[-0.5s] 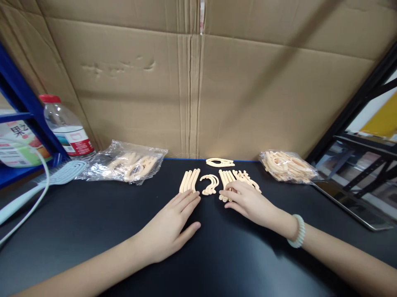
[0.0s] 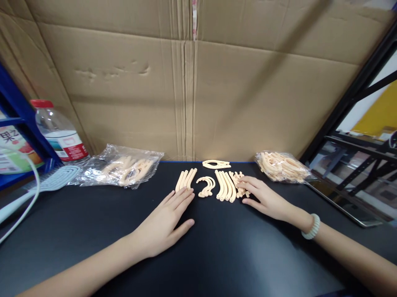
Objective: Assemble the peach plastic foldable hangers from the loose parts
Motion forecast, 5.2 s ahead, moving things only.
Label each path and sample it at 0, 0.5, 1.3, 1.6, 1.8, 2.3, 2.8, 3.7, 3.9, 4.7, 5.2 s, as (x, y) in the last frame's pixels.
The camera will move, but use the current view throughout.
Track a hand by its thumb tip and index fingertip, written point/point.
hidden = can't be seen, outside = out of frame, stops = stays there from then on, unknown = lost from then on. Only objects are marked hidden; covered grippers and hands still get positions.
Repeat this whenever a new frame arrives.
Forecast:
peach plastic hanger arm: (215, 162) (215, 162) (215, 162) (220, 154) (221, 172) (194, 220) (181, 214) (183, 232) (183, 243) (180, 275) (166, 239)
peach plastic hanger hook: hidden hidden hidden hidden hidden (197, 236) (196, 222) (190, 243) (189, 243) (184, 242) (181, 241)
peach plastic hanger arm: (215, 167) (215, 167) (214, 166) (219, 160) (224, 186) (204, 243) (207, 237) (196, 241) (188, 250) (190, 259) (188, 244)
small peach hanger extension piece: hidden hidden hidden hidden hidden (212, 221) (216, 216) (230, 193) (229, 197) (239, 230) (255, 162)
small peach hanger extension piece: hidden hidden hidden hidden hidden hidden (191, 201) hidden hidden hidden (181, 225)
bunch of small peach hanger pieces: (240, 184) (246, 178) stops
left hand: (192, 221)/(198, 196) (193, 219)/(198, 194) (196, 237)/(214, 231) (195, 232)/(212, 225) (193, 209)/(197, 198) (206, 218)/(209, 209) (192, 204)/(192, 185) (202, 210)/(212, 214) (209, 224)/(215, 230) (212, 238)/(199, 263) (199, 209)/(208, 217)
right hand: (244, 199)/(236, 186) (246, 178)/(241, 170) (225, 164)/(222, 161) (233, 154)/(230, 152) (239, 170)/(236, 164) (215, 215)/(211, 198) (216, 216)/(220, 220) (219, 215)/(222, 214) (217, 219)/(219, 218) (222, 231)/(212, 244) (244, 176)/(239, 171)

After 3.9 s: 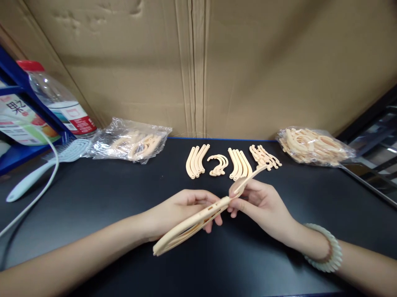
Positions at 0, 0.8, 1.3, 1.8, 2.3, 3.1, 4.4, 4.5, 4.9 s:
peach plastic hanger arm: (189, 224) (187, 257) (171, 218) (180, 221) (184, 221) (197, 204) (190, 196) stops
peach plastic hanger hook: (196, 223) (191, 221) (188, 220) (202, 216) (204, 213) (218, 194) (206, 183) (207, 180) (208, 180)
peach plastic hanger arm: (195, 230) (198, 240) (196, 224) (210, 217) (213, 214) (229, 198) (260, 189) (267, 172) (252, 165)
small peach hanger extension piece: (248, 178) (262, 219) (285, 135) (269, 148) (272, 151) (279, 158) stops
small peach hanger extension piece: hidden hidden (187, 204) (187, 199) (190, 197) (202, 182) (184, 173) stops
left hand: (220, 206)/(227, 211) (224, 221)/(208, 244) (208, 188)/(219, 197) (203, 183)/(214, 182) (204, 183)/(213, 177) (187, 169)/(213, 184) (200, 179)/(198, 196) (200, 177)/(198, 193) (198, 176)/(198, 190)
right hand: (230, 201)/(232, 200) (236, 214)/(223, 228) (266, 153)/(258, 148) (274, 151)/(264, 147) (249, 178)/(240, 166) (219, 221)/(219, 220) (244, 201)/(235, 207) (251, 188)/(241, 193) (266, 174)/(250, 181)

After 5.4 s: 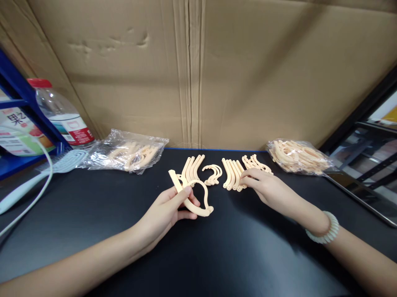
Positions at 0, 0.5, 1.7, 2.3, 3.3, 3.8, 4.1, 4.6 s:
peach plastic hanger arm: (187, 203) (190, 206) (193, 194) (196, 214) (186, 213) (179, 214) (189, 209) (196, 211)
peach plastic hanger hook: (203, 189) (207, 193) (199, 243) (192, 238) (186, 249) (181, 217) (202, 199) (212, 199)
small peach hanger extension piece: (182, 181) hidden (232, 215) (244, 235) (239, 198) (263, 165) (264, 168) (260, 169)
left hand: (196, 185)/(196, 200) (201, 190)/(199, 204) (195, 193)/(201, 186) (206, 214)/(207, 210) (200, 200)/(199, 215) (190, 182)/(189, 194) (190, 183)/(189, 193) (196, 191)/(195, 198)
right hand: (257, 184)/(239, 187) (245, 191)/(229, 189) (230, 200)/(221, 190) (220, 212)/(216, 222) (236, 201)/(234, 210) (267, 164)/(256, 164) (263, 170)/(248, 164) (223, 230)/(213, 221)

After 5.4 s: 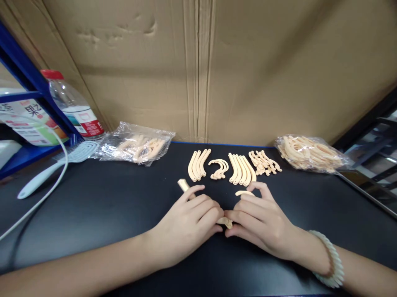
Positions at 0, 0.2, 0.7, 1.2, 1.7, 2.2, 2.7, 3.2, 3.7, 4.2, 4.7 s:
peach plastic hanger arm: (190, 166) (190, 166) (190, 166) (190, 166) (190, 166) (190, 166) (190, 166) (190, 166) (190, 166) (190, 166) (190, 154)
peach plastic hanger arm: (200, 205) (193, 210) (194, 208) (194, 205) (184, 163) (187, 164) (185, 159) (185, 158) (185, 158) (185, 158) (186, 153)
peach plastic hanger hook: (245, 202) (245, 206) (244, 214) (246, 212) (244, 192) (241, 180) (216, 167) (218, 160) (222, 158) stops
bunch of small peach hanger pieces: (264, 163) (264, 163) (264, 163) (264, 163) (264, 163) (264, 163) (264, 163) (264, 163) (264, 163) (263, 161) (258, 155)
bunch of three peach hanger arms: (198, 164) (198, 164) (198, 164) (198, 164) (198, 164) (198, 164) (198, 164) (198, 164) (198, 164) (198, 164) (199, 153)
left hand: (220, 223)/(220, 222) (220, 225)/(213, 234) (218, 229)/(213, 238) (217, 229)/(214, 240) (176, 175)/(192, 177) (189, 179)/(194, 172) (192, 185)/(198, 174) (204, 203)/(207, 174) (207, 203)/(214, 173) (204, 197)/(211, 170) (205, 190)/(209, 164)
right hand: (229, 227)/(230, 220) (227, 235)/(227, 225) (225, 245)/(226, 233) (228, 231)/(228, 225) (236, 200)/(233, 198) (231, 185)/(226, 182) (212, 179)/(209, 176) (216, 168)/(212, 160) (229, 183)/(229, 174) (250, 168)/(246, 157) (257, 163)/(251, 152)

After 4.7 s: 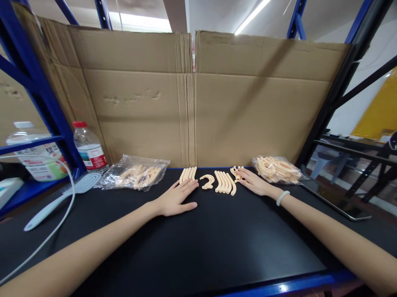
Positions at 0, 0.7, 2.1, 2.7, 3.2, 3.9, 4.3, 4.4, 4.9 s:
peach plastic hanger arm: (233, 184) hidden hidden (229, 173) stops
bunch of four peach hanger arms: (223, 182) (221, 173) hidden (222, 173) stops
left hand: (197, 205)/(200, 184) (197, 203)/(201, 184) (198, 203)/(200, 185) (184, 187)/(187, 182) (180, 190)/(183, 185) (181, 193)/(185, 184) (184, 193)/(187, 183) stops
right hand: (239, 180)/(234, 172) (217, 181)/(214, 173) (207, 174)/(205, 173) (217, 177)/(216, 183) (216, 188)/(215, 194) (217, 191)/(215, 196) (209, 200)/(207, 202) stops

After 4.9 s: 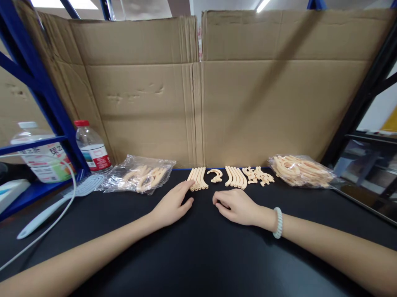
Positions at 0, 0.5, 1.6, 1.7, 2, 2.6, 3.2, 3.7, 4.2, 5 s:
peach plastic hanger arm: (190, 177) (190, 177) (186, 179) (182, 174) (195, 179) (208, 192) (196, 194) (197, 196) (200, 199) (203, 198)
peach plastic hanger hook: (220, 173) (220, 173) (217, 172) (216, 171) (220, 168) (224, 194) (235, 188) (228, 187) stops
left hand: (191, 199)/(196, 183) (190, 197)/(194, 183) (186, 188)/(191, 191) (183, 185)/(190, 188) (197, 195)/(201, 196) (217, 200)/(204, 188) (211, 198)/(206, 198) (212, 199)/(207, 201) (215, 204)/(210, 205) (216, 206)/(211, 206)
right hand: (220, 205)/(216, 207) (220, 205)/(216, 207) (217, 180)/(214, 179) (217, 175)/(215, 175) (228, 163)/(226, 164) (219, 194)/(221, 190) (223, 197)/(224, 193) (222, 196)/(222, 199) (220, 198)/(224, 203) (218, 203)/(223, 206)

